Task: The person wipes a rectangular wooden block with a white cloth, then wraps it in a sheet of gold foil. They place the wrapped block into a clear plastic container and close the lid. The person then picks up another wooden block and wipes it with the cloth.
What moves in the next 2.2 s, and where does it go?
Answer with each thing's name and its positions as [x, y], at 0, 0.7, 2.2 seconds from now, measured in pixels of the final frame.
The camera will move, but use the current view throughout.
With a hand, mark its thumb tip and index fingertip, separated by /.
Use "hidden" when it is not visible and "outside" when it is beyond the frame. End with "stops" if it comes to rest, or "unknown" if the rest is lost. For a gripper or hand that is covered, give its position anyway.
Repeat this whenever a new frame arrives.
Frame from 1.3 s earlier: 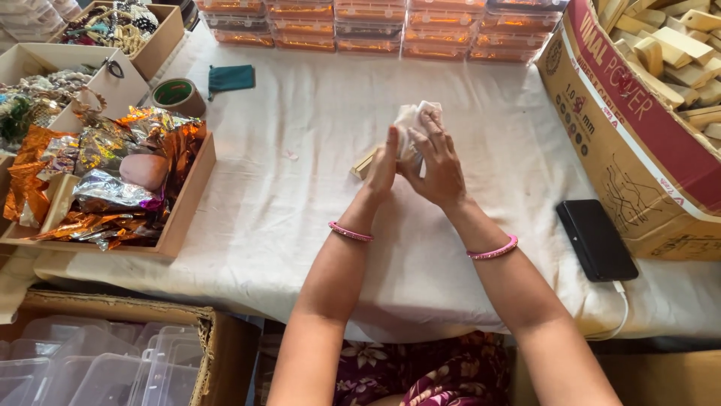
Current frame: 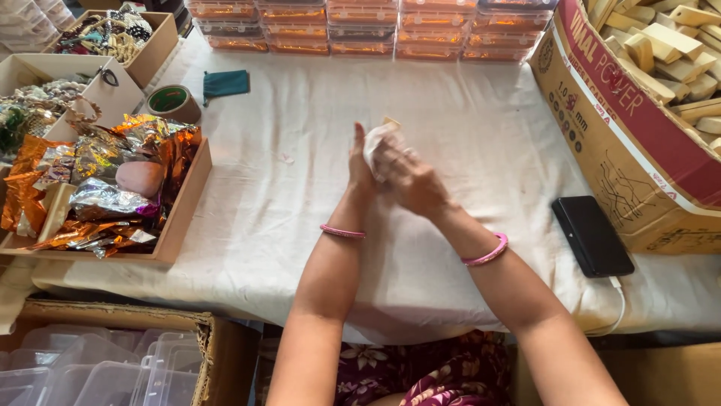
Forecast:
white cloth: [382, 148] [395, 151] [398, 143]
left hand: [357, 123]/[389, 135] [381, 134]/[382, 139] [364, 131]/[385, 122]
right hand: [389, 173]/[376, 158] [391, 172]/[392, 155] [403, 159]/[397, 144]

